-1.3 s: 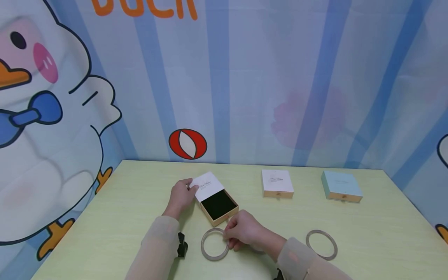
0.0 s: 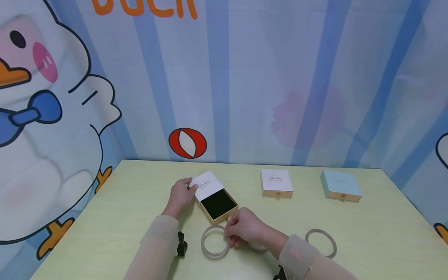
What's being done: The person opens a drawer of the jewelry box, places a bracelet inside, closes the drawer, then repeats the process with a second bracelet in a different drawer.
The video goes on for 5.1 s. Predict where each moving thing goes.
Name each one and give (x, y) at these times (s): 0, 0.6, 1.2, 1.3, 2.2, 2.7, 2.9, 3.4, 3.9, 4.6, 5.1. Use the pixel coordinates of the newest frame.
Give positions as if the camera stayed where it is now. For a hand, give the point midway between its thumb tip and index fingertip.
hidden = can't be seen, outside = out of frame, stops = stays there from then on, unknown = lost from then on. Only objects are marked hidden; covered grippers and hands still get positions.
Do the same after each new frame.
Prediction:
pale translucent bangle bracelet: (216, 241) (216, 240) (217, 237) (217, 237) (219, 233) (220, 232) (221, 231) (221, 229) (222, 227) (222, 224) (223, 222)
right hand: (224, 227) (225, 225) (225, 223) (225, 223) (227, 220) (228, 218) (228, 218) (229, 216) (230, 214) (230, 212) (230, 210)

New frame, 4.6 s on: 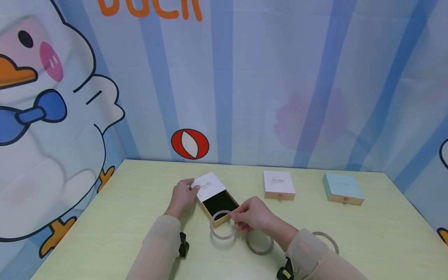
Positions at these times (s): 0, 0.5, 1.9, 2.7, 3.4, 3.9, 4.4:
pale translucent bangle bracelet: (223, 225) (224, 223) (225, 216) (226, 213) (226, 210) stops
right hand: (231, 213) (232, 211) (234, 205) (234, 203) (234, 201) stops

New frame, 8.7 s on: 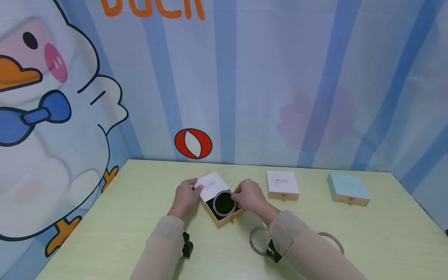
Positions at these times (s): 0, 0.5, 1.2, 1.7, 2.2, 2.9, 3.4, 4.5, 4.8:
right hand: (231, 193) (232, 194) (232, 196) (232, 196) (232, 198) (233, 197) (236, 202) (233, 214) (232, 215)

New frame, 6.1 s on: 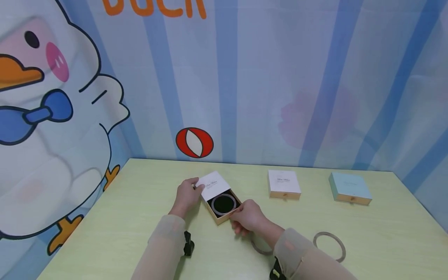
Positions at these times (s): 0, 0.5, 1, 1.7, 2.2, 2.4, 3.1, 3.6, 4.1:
right hand: (231, 214) (231, 215) (229, 213) (228, 211) (227, 210) (227, 210) (226, 207) stops

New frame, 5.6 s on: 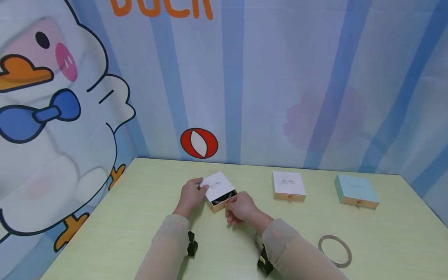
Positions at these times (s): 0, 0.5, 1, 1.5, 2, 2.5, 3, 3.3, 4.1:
right hand: (226, 202) (225, 201) (224, 200) (223, 199) (222, 197) (226, 193) (232, 184) (232, 185) (230, 187)

